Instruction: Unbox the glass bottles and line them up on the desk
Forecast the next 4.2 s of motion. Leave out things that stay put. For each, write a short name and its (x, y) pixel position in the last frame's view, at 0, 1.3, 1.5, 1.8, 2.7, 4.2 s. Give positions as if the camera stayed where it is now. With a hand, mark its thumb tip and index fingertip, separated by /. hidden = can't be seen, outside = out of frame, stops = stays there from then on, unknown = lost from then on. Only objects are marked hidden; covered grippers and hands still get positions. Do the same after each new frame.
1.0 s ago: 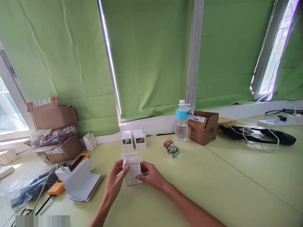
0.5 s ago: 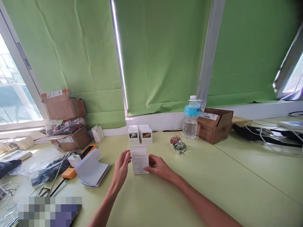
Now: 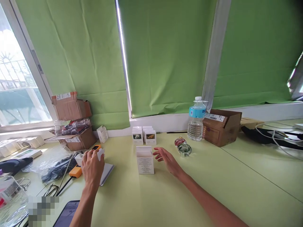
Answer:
small white printed carton: (145, 162) (145, 162) (145, 162) (145, 162) (154, 170) (157, 170)
folded white cardboard insert: (106, 172) (148, 156) (150, 158) (157, 147) (156, 149) (154, 154)
left hand: (102, 154)/(100, 150) (145, 175)/(147, 159) (140, 175)/(144, 157) (139, 161)/(132, 149) (146, 166)/(147, 160) (147, 164)/(147, 158)
right hand: (162, 149)/(155, 150) (145, 169)/(143, 163) (148, 162)/(147, 161) (160, 150)/(160, 152) (158, 151)/(155, 146) (156, 155)/(156, 145)

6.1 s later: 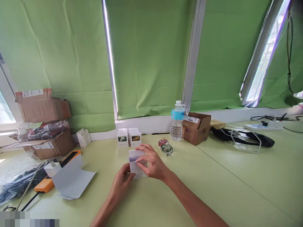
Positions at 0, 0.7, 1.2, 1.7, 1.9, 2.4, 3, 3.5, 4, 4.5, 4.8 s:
small white printed carton: (138, 167) (131, 161) stops
round green glass bottle: (166, 149) (165, 149) (165, 149) (156, 158) (148, 169) (132, 181) (131, 179) (131, 178) (133, 179) stops
silver bottle cap: (168, 154) hidden hidden hidden hidden hidden hidden (139, 190) (137, 193) stops
left hand: (136, 173)/(135, 165) (129, 170)/(127, 163) (129, 170)/(127, 163) (129, 170)/(128, 163) (128, 169)/(127, 163) (123, 167)/(123, 166) (133, 179)/(132, 176) (133, 178)/(132, 176) (134, 180)/(134, 176) (135, 181)/(137, 175) (135, 182)/(138, 172)
right hand: (138, 164)/(136, 164) (163, 144)/(170, 139) (162, 150)/(168, 144) (154, 161)/(157, 151) (146, 174)/(149, 160) (131, 190)/(133, 169) (136, 184)/(139, 165) (145, 186)/(140, 184) (143, 174)/(141, 174) (137, 172)/(132, 168) (137, 172)/(131, 169)

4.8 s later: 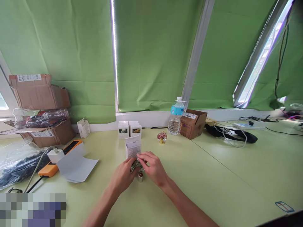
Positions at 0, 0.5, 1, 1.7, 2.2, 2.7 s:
right hand: (141, 159)/(136, 156) (140, 159)/(135, 158) (140, 158)/(135, 159) (139, 158)/(134, 162) (141, 160)/(135, 155) (150, 153)/(145, 150)

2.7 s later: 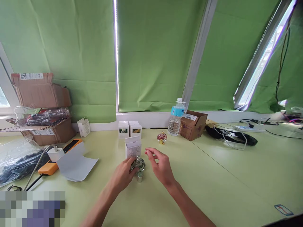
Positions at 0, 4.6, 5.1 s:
right hand: (149, 153)/(145, 150) (151, 201)/(144, 192) (141, 178)/(139, 178)

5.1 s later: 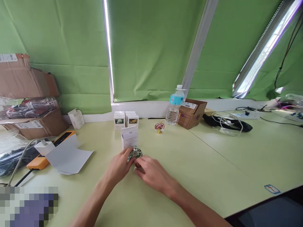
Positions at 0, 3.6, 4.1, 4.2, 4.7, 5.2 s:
silver bottle cap: (137, 166) (136, 148) stops

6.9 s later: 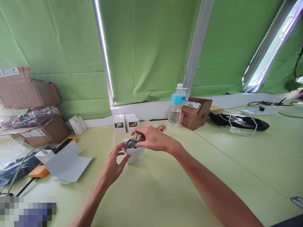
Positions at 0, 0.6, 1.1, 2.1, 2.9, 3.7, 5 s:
left hand: (129, 155)/(127, 145) (128, 156)/(129, 144) (129, 156)/(126, 143) (128, 156)/(131, 145) (129, 156)/(133, 148) (128, 150)/(128, 147) (128, 149)/(129, 144)
right hand: (138, 145)/(133, 139) (137, 146)/(134, 146) (137, 147)/(134, 148) (134, 147)/(140, 154) (138, 143)/(145, 151) (137, 150)/(143, 153) (137, 146)/(138, 147)

